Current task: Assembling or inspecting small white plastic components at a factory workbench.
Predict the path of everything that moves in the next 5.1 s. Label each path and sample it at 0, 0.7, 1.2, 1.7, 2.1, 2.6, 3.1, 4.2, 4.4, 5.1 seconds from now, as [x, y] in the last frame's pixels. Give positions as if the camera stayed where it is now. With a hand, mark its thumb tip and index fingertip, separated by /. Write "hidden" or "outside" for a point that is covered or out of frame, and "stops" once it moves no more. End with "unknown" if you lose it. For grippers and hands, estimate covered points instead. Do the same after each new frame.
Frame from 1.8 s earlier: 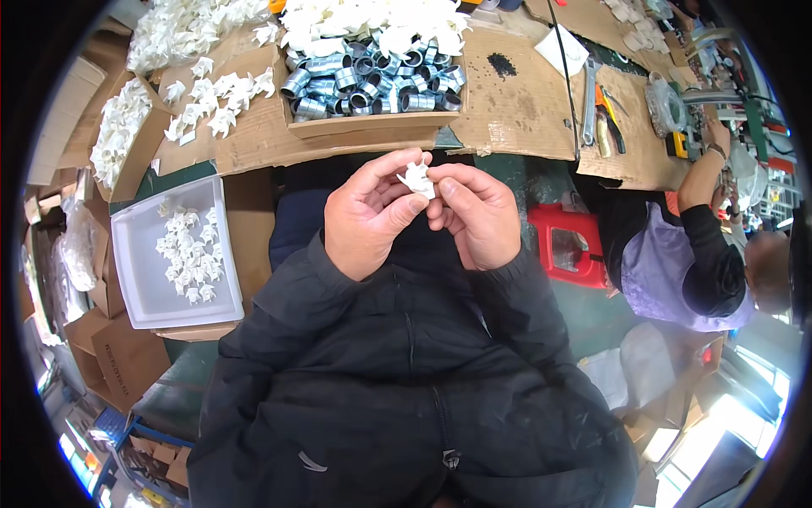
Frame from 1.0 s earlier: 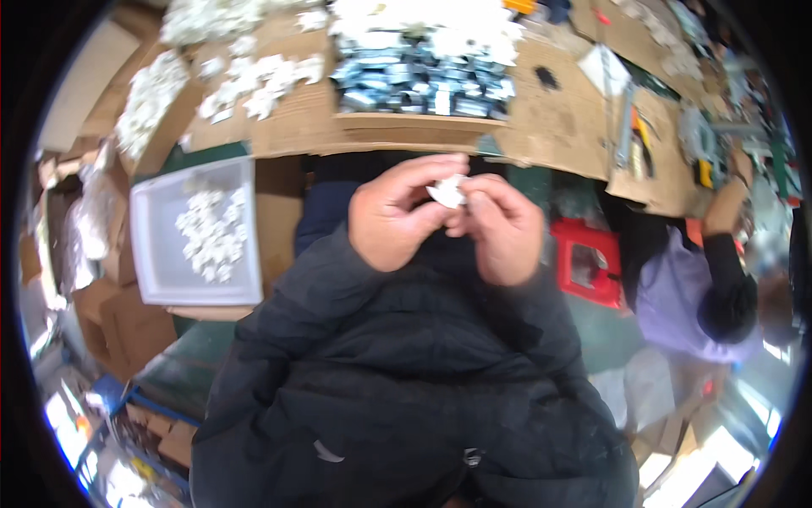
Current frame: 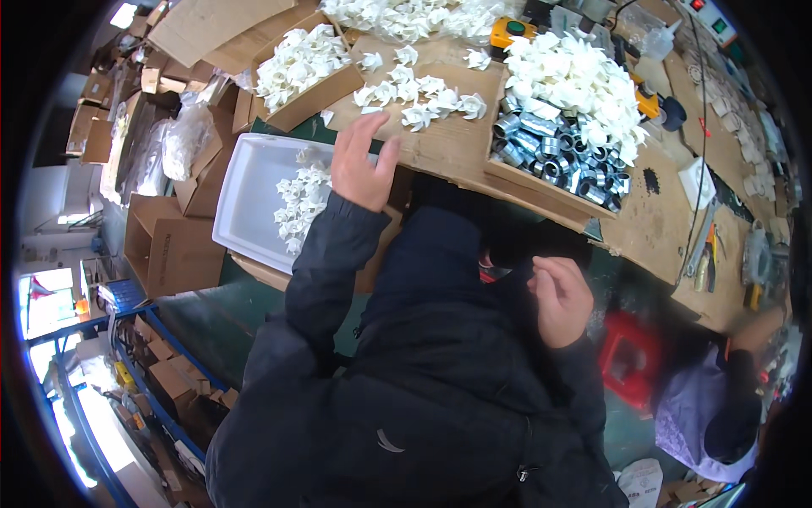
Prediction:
white plastic pronged part: [416, 117] [402, 146] [508, 235] [546, 243] [574, 250] [568, 250] [566, 249] hidden hidden hidden
white plastic pronged part: [364, 97] [364, 97] [364, 97] [364, 97] [364, 97] [364, 97] [364, 97] [364, 97] [364, 97] [329, 111]
left hand: [391, 142]/[381, 117] [410, 151]/[400, 130] [497, 234]/[507, 215] [536, 247]/[545, 215] [568, 264]/[577, 225] [565, 267]/[572, 225] [559, 267]/[568, 228] [328, 165]/[314, 141] [363, 111]/[352, 87] [332, 113]/[325, 97]
right hand: [542, 273]/[536, 261] [625, 242]/[627, 233] [619, 222]/[620, 213] [630, 231]/[625, 221] [597, 260]/[585, 245] [582, 258]/[571, 246] [572, 266]/[567, 253] [537, 266]/[530, 255] [541, 272]/[535, 260] [577, 266]/[578, 253]

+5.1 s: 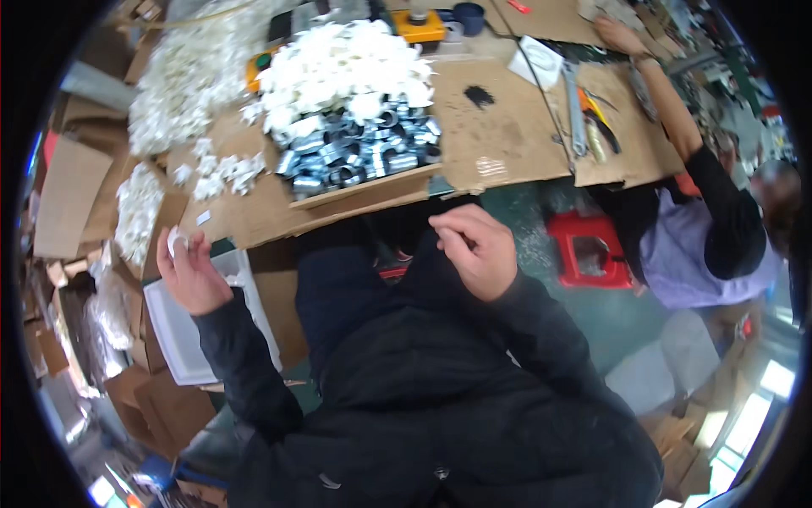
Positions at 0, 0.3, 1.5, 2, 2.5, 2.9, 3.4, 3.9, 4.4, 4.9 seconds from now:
white plastic pronged part: [176, 240] [293, 248] [439, 207] [435, 214] [433, 216] [429, 227] [293, 261] hidden hidden hidden
left hand: [179, 241]/[169, 229] [290, 249]/[289, 228] [444, 219]/[435, 181] [443, 232]/[431, 188] [443, 235]/[430, 192] [433, 241]/[428, 202] [301, 269]/[288, 249] [223, 270]/[200, 254] [204, 197]/[198, 179] [190, 199]/[179, 178]
right hand: [446, 232]/[438, 220] [482, 168]/[477, 159] [482, 189]/[463, 183] [458, 211]/[441, 205] [457, 223]/[443, 212] [449, 227]/[437, 219] [444, 237]/[431, 229] [438, 239]/[425, 231] [503, 205]/[498, 191] [504, 142]/[498, 132]

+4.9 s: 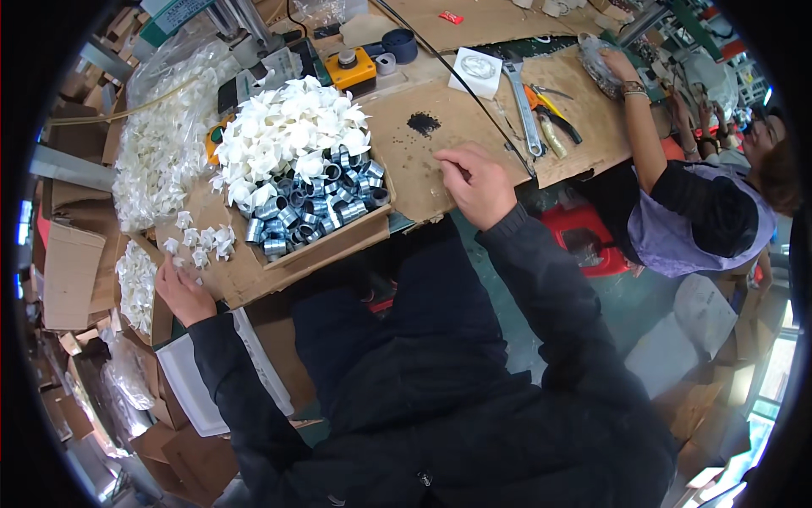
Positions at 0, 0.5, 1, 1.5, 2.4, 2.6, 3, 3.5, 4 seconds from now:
white plastic pronged part: [179, 263] [189, 304] [289, 318] [334, 302] [366, 289] [370, 286] [369, 273] [379, 260] [375, 266]
left hand: [180, 269]/[166, 252] [185, 305]/[176, 287] [286, 318]/[282, 296] [333, 311]/[323, 275] [358, 298]/[358, 260] [364, 296]/[363, 258] [370, 285]/[361, 245] [386, 277]/[365, 232] [384, 283]/[362, 239]
right hand: [449, 165]/[442, 157] [507, 85]/[499, 77] [497, 80]/[492, 78] [537, 164]/[526, 161] [435, 151]/[431, 146] [435, 152]/[430, 148] [435, 156]/[429, 154] [407, 248]/[389, 248] [397, 259]/[381, 257]

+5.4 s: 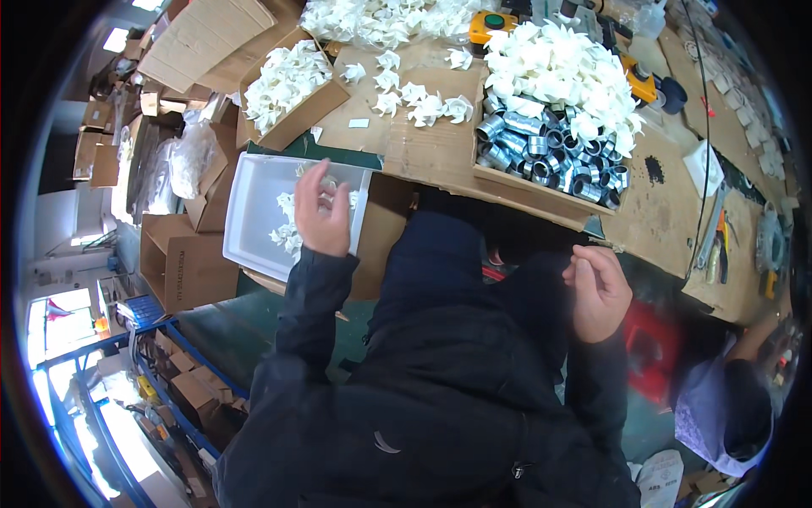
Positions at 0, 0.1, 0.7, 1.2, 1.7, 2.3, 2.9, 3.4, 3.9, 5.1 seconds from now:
white plastic pronged part: [386, 104] [386, 104] [364, 112] [374, 153] [464, 200] [561, 246] [554, 252] [562, 258] [561, 259] [520, 247]
left hand: [337, 191]/[315, 167] [366, 147]/[352, 120] [378, 113]/[362, 100] [381, 153]/[370, 137] [463, 207]/[467, 168] [559, 262]/[570, 220] [556, 267]/[566, 221] [558, 273]/[572, 225] [557, 273]/[572, 226] [508, 259]/[529, 224]
right hand: [580, 262]/[575, 249] [581, 265]/[576, 252] [651, 225]/[653, 215] [655, 197]/[654, 189] [656, 198]/[656, 190] [624, 255]/[613, 240] [589, 259]/[575, 248] [588, 264]/[574, 253] [582, 266]/[571, 255] [569, 267]/[563, 253]

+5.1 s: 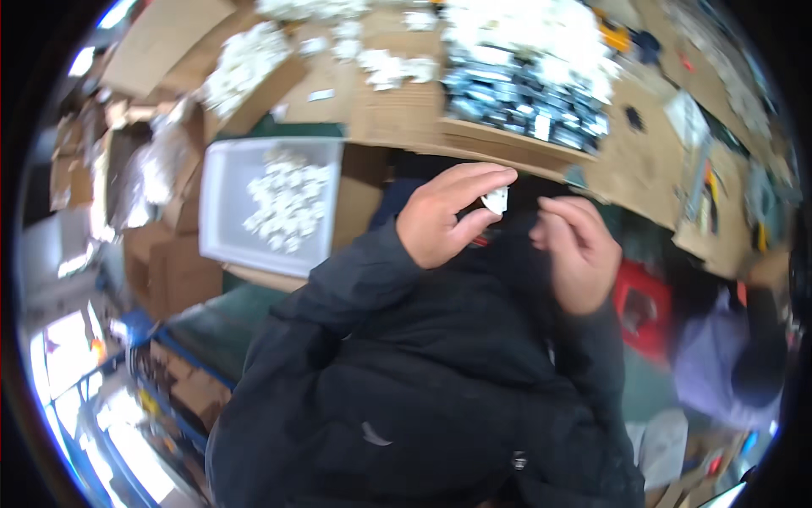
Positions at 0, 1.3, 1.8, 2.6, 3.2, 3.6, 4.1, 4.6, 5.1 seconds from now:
white plastic pronged part: [374, 60] [362, 65] [337, 82] [446, 185] [510, 197] [533, 203] [527, 203] [525, 198] [509, 214]
left hand: [484, 214]/[502, 174] [366, 76]/[366, 55] [342, 89]/[330, 72] [421, 175]/[433, 158] [505, 208]/[510, 161] [528, 216]/[534, 175] [526, 219]/[530, 175] [524, 219]/[525, 173] [501, 222]/[516, 189]
right hand: [550, 217]/[542, 202] [558, 231]/[551, 220] [585, 217]/[580, 204] [606, 149]/[603, 140] [621, 174]/[611, 162] [562, 211]/[546, 199] [549, 211]/[533, 201] [544, 222]/[535, 206] [530, 217]/[523, 204]

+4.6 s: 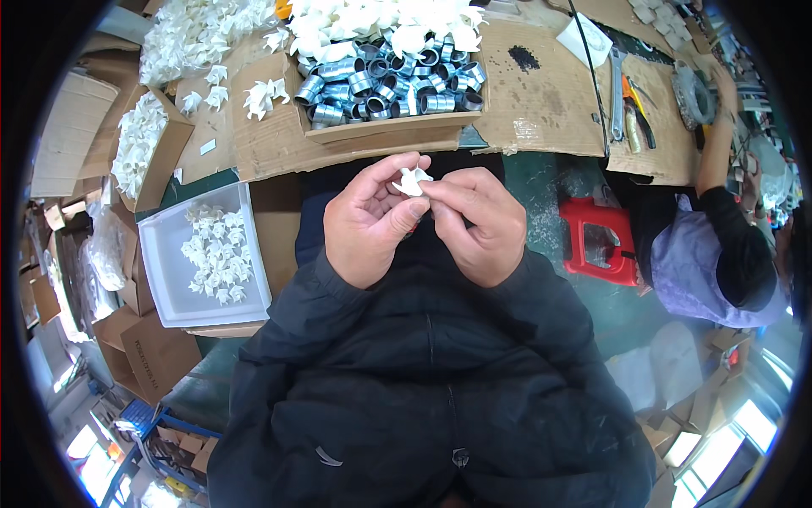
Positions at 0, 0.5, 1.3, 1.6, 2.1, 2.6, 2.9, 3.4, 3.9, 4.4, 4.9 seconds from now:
white plastic pronged part: [412, 182] [409, 201] hidden hidden hidden hidden hidden hidden hidden hidden hidden
white plastic pronged part: [259, 100] [259, 100] [259, 100] [259, 97] [241, 74] [240, 154] [344, 202] [396, 201] [405, 186] [411, 196] [415, 181]
left hand: [420, 203]/[412, 155] [404, 211]/[406, 173] [218, 202]/[193, 184] [270, 107]/[248, 75] [248, 82]/[244, 69] [230, 158]/[241, 135] [353, 209]/[351, 182] [389, 204]/[401, 175] [392, 193]/[405, 157] [402, 203]/[411, 167] [410, 191]/[413, 149]
right hand: [442, 198]/[427, 186] [431, 197]/[419, 187] [423, 205]/[409, 195] [435, 209]/[422, 200] [442, 204]/[429, 194] [523, 120]/[521, 108] [522, 80]/[520, 73] [515, 80]/[513, 75] [532, 87]/[526, 80] [519, 78]/[516, 72] [525, 82]/[521, 76]

